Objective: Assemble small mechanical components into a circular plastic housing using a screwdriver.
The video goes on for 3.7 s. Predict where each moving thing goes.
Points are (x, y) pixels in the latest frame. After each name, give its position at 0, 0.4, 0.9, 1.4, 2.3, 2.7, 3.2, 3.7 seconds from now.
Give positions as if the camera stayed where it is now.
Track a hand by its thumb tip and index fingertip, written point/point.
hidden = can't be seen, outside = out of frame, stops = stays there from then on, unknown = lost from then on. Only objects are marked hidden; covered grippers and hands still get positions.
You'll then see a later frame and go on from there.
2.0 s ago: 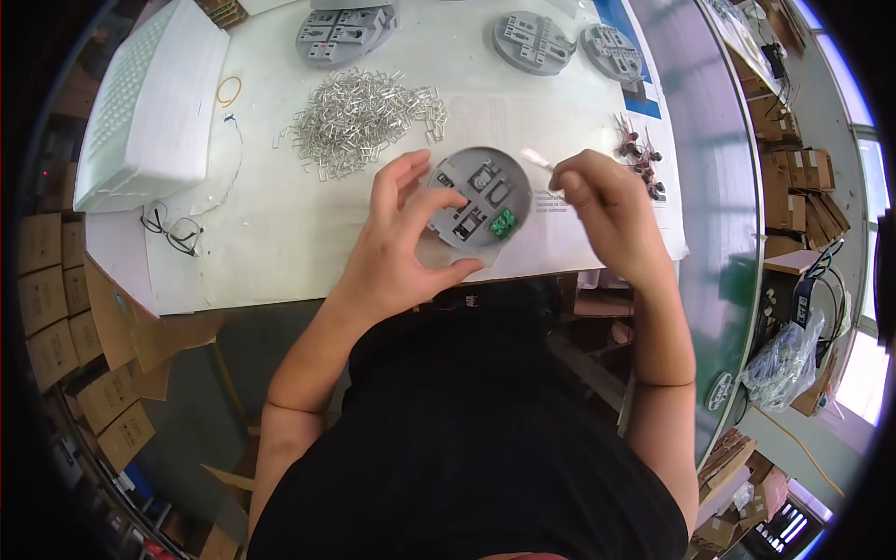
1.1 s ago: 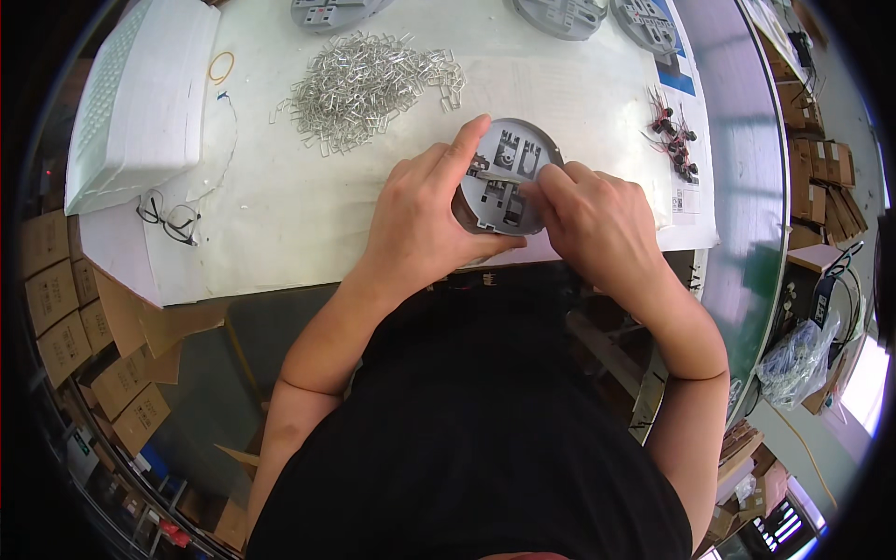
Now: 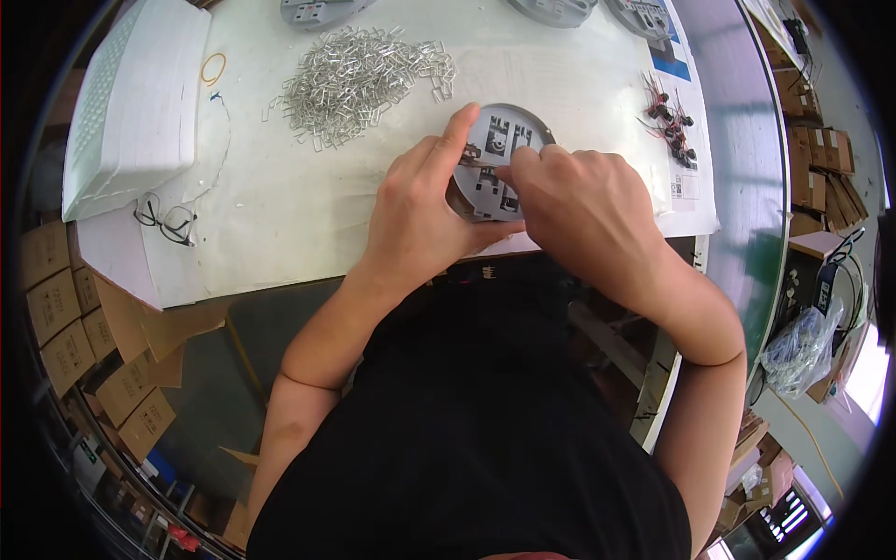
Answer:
round gray plastic housing: (503, 162) (505, 193) (644, 162) (754, 151) (790, 199) stops
round gray plastic housing: (553, 7) (553, 7) (553, 7) (553, 7) (476, 160) stops
thin metal screwdriver tool: (490, 167) (490, 166) hidden hidden (473, 15) (440, 10) (485, 51) (506, 138)
small green plastic block: hidden hidden hidden (410, 175) hidden hidden hidden (429, 112)
left hand: (512, 225)/(474, 105) (513, 229)/(474, 108) (441, 183)/(442, 128) (423, 183)/(423, 164) (475, 224)/(459, 126) (478, 223)/(460, 125) unknown
right hand: (521, 181)/(540, 188) (532, 178)/(540, 176) (502, 233)/(510, 186) (776, 147)/(778, 157) (472, 50)/(480, 45) (456, 44)/(467, 38) (493, 107)/(503, 91) (514, 135)/(489, 105)

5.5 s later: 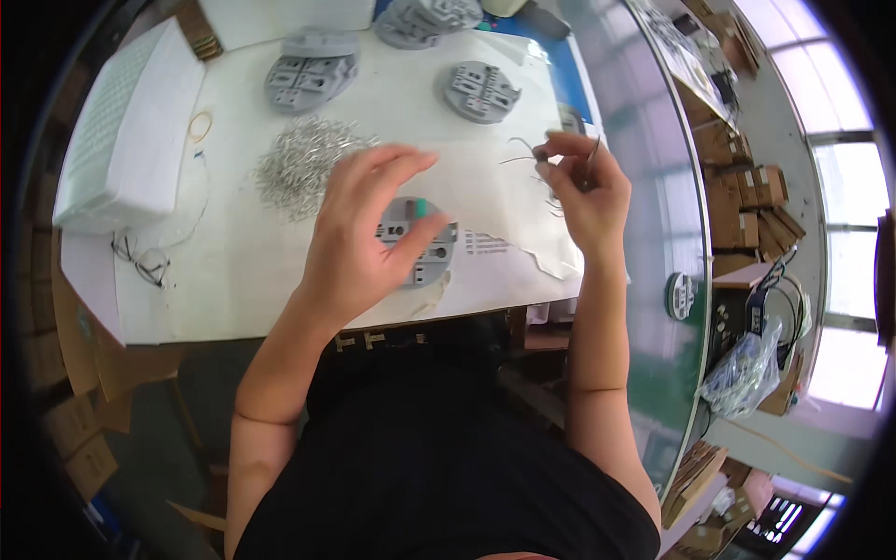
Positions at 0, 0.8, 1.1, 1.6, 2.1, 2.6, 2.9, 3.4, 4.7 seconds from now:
round gray plastic housing: (417, 242) (417, 242) (417, 242) (417, 242) (417, 242) (417, 242) (402, 240) (400, 243) (426, 226)
thin metal screwdriver tool: (591, 161) (527, 238) (534, 224) (494, 269) (518, 263) (464, 264) (423, 265) (560, 266) (429, 255)
small black component with wire leads: (540, 154) (459, 211) (461, 225) (453, 252) (456, 253) (449, 251) (439, 252) (442, 255) hidden
left hand: (439, 217)/(433, 160) (443, 223)/(446, 212) (443, 223)/(442, 216) (418, 248)/(412, 248) (437, 254)/(432, 248) (417, 254)/(402, 255) (417, 262)/(400, 250) (416, 294)/(421, 199) (427, 302)/(393, 196)
right hand: (538, 166)/(546, 150) (469, 214)/(463, 204) (459, 236)/(464, 213) (466, 256)/(461, 246) (458, 264)/(458, 247) (466, 263)/(456, 247) (464, 266)/(458, 255) (480, 252)/(475, 246) (450, 266)/(474, 271)

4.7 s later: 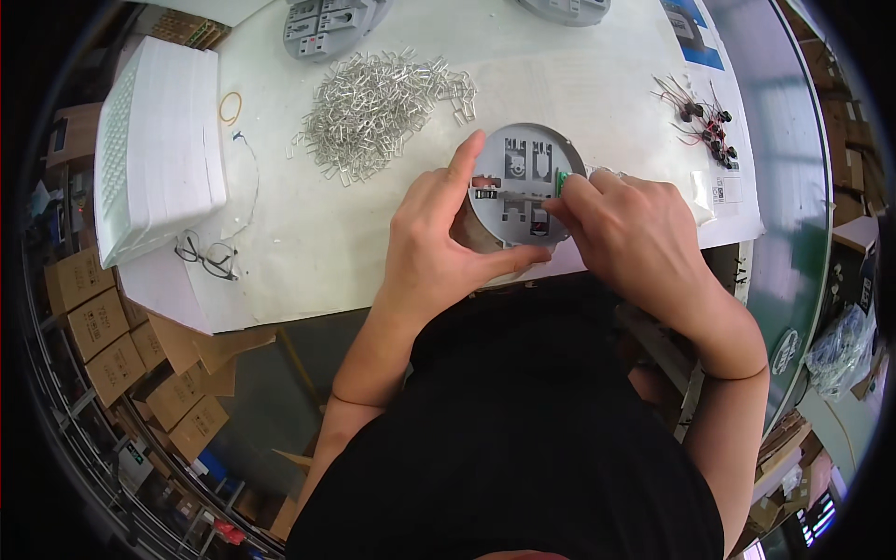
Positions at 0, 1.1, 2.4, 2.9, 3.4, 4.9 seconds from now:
round gray plastic housing: (526, 185) (527, 188) (783, 120) (811, 228) stops
round gray plastic housing: (567, 4) (567, 4) (567, 4) (537, 168) (512, 211) (511, 202)
thin metal screwdriver tool: (535, 199) (510, 195) hidden hidden (468, 80) (548, 144)
small green plastic block: hidden hidden (454, 217) (416, 190) (502, 175) (469, 154)
left hand: (536, 256)/(479, 132) (540, 253)/(485, 133) (451, 220)/(447, 200) (477, 243)/(422, 171) (512, 262)/(507, 152) (501, 231)/(492, 157)
right hand: (562, 212)/(592, 218) (550, 208)/(574, 203) (789, 63)/(789, 72) (553, 113)/(560, 101) (486, 100)/(472, 92) (541, 163)/(537, 144)

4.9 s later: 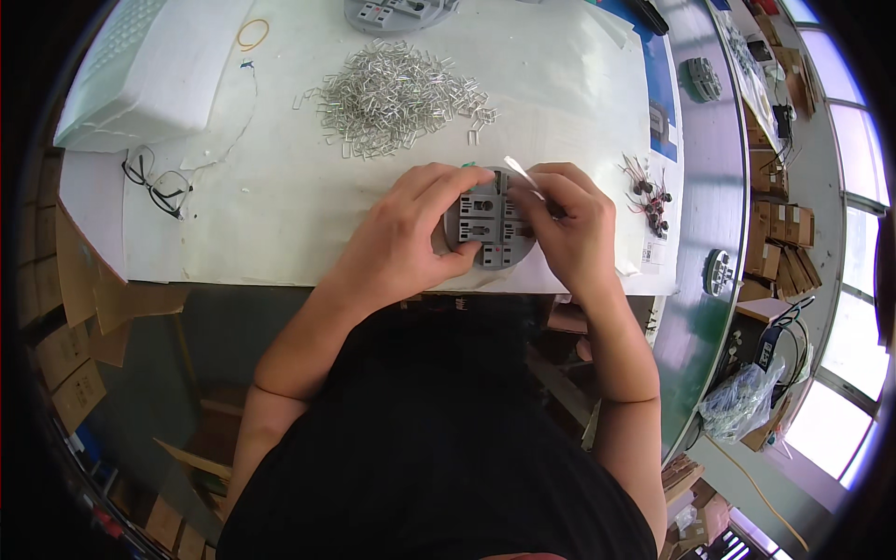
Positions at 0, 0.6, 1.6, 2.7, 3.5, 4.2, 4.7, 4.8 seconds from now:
round gray plastic housing: (490, 218) (499, 216) (499, 216) (499, 216) (495, 215) (509, 211) (520, 208) (524, 206)
thin metal screwdriver tool: (529, 181) (584, 199) hidden (563, 228) hidden hidden (506, 219) (515, 215)
small green plastic block: (469, 167) (474, 181) (516, 179) (516, 179) (516, 179) (464, 183) hidden hidden
small black component with wire leads: hidden hidden (635, 174) (531, 229) hidden hidden hidden hidden
left hand: (466, 244)/(488, 176) (468, 203)/(485, 157) (504, 197)/(514, 160) (502, 235)/(495, 224) (488, 251)/(507, 200) (504, 255)/(542, 169) (490, 269)/(495, 159) (496, 262)/(498, 151)
right hand: (518, 195)/(519, 178) (549, 194)/(555, 177) (635, 181)/(637, 176) (537, 242)/(540, 220) (530, 247)/(522, 231) (627, 211)/(598, 208) (524, 230)/(550, 241) (525, 223)/(548, 238)

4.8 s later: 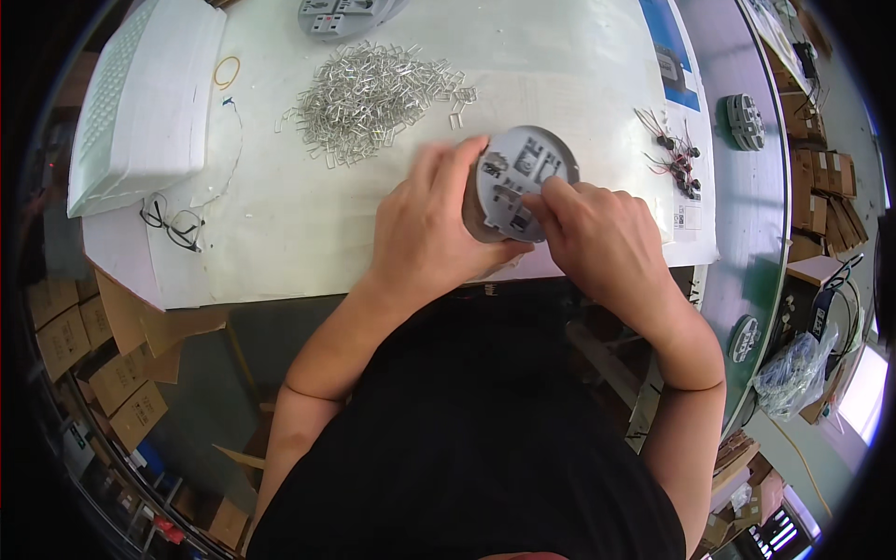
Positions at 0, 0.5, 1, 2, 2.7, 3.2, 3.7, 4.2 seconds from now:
round gray plastic housing: (526, 183) (531, 190) (532, 191) (532, 193) (534, 199) (543, 200) (801, 165) (780, 261)
left hand: (509, 247)/(486, 130) (519, 258)/(514, 135) (525, 257)/(512, 138) (523, 257)/(513, 138) (525, 251)/(512, 133) (503, 250)/(494, 135) (434, 185)/(428, 156) (400, 211)/(404, 193)
right hand: (529, 202)/(560, 215) (542, 206)/(574, 220) (539, 208)/(570, 224) (539, 215)/(572, 222) (534, 215)/(558, 223) (535, 215)/(559, 218) (626, 107)/(620, 65) (752, 208)/(768, 191)

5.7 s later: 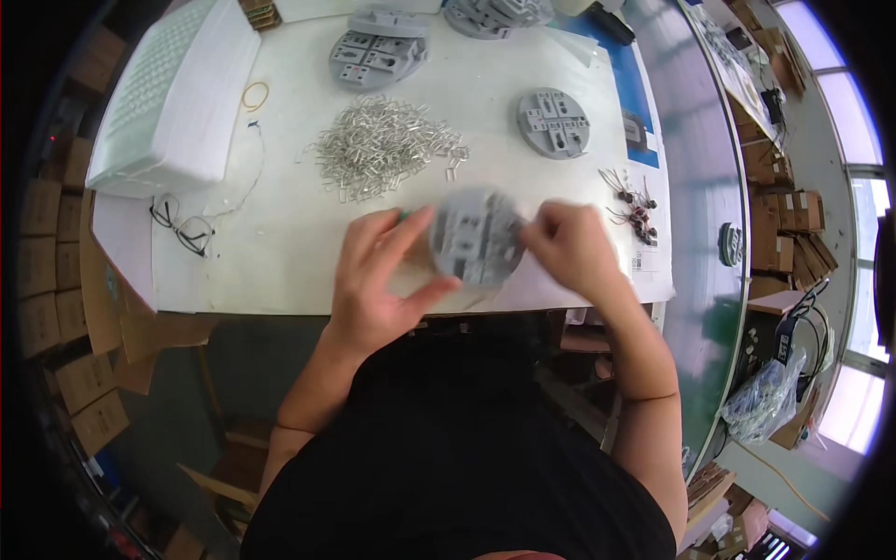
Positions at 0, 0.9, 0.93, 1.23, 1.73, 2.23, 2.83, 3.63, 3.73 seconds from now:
round gray plastic housing: (476, 237) (476, 245) (478, 244) (478, 245) (473, 247) (472, 246) (470, 246) (490, 249) (489, 249)
thin metal screwdriver tool: hidden (575, 139) (578, 141) (552, 165) (491, 156) (504, 150) (520, 252) (543, 256) hidden
small green plastic block: (406, 216) (460, 203) (460, 204) (458, 204) (456, 201) (459, 199) (457, 198) (475, 215) (474, 216)
left hand: (447, 267)/(431, 221) (476, 295)/(482, 213) (475, 291)/(480, 211) (474, 288)/(474, 208) (472, 290)/(474, 205) (473, 288)/(474, 204) (475, 282)/(476, 200) (471, 226)/(478, 205) (473, 229)/(478, 205)
right hand: (529, 219)/(546, 225) (550, 171)/(563, 161) (554, 170)/(568, 159) (525, 198)/(542, 178) (494, 212)/(509, 185) (493, 199)/(512, 172) (510, 239)/(499, 212) (538, 240)/(542, 220) (596, 207)/(601, 191)

